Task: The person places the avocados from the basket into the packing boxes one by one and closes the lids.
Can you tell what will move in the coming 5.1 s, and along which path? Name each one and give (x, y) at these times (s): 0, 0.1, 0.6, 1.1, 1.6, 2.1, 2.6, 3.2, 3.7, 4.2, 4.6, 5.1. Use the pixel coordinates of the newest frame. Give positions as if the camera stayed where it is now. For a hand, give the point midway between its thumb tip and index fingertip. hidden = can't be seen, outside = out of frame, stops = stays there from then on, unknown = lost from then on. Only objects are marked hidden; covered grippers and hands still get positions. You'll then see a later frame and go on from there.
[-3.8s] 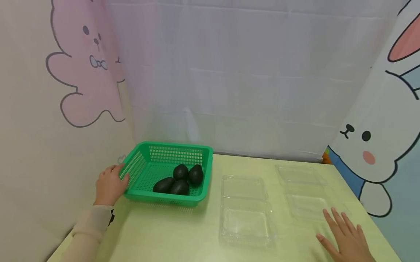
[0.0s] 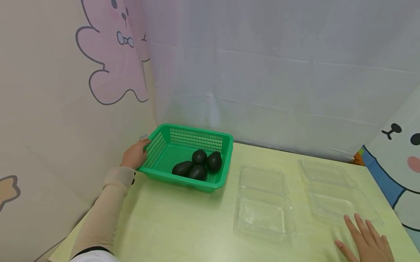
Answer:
right hand: (339, 224) (340, 221) (326, 207) (307, 194) (292, 185) (275, 177) (261, 172) (248, 168) unknown

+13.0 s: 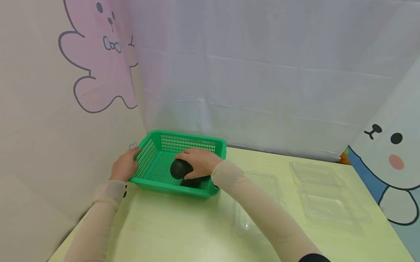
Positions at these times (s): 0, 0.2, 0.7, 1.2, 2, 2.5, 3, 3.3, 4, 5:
dark avocado: (181, 169) (182, 169) (187, 172) (195, 166) (207, 163) (216, 160) (220, 160) (223, 160) (228, 165) (232, 171)
right hand: (179, 169) (179, 170) (184, 172) (193, 167) (205, 164) (213, 161) (218, 161) (221, 162) (225, 165) (231, 172)

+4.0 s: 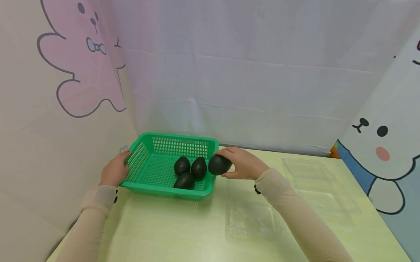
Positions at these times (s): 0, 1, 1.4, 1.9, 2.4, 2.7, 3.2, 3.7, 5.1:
dark avocado: (220, 164) (225, 170) (227, 173) (230, 175) (233, 179) (235, 180) (237, 183) (239, 187) (239, 203)
right hand: (218, 165) (224, 171) (226, 174) (228, 176) (232, 180) (233, 181) (235, 183) (238, 188) (238, 204)

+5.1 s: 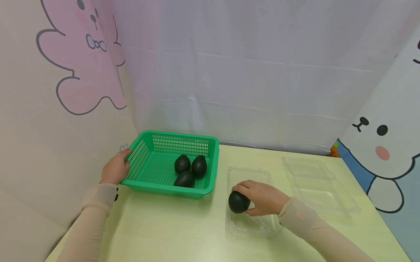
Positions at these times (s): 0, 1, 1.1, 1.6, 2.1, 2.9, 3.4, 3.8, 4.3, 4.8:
dark avocado: (240, 202) (240, 210) (240, 211) (241, 213) (240, 212) (247, 214) stops
right hand: (239, 202) (238, 211) (238, 211) (238, 213) (238, 212) (234, 195) (233, 192) (232, 188) (226, 177) unknown

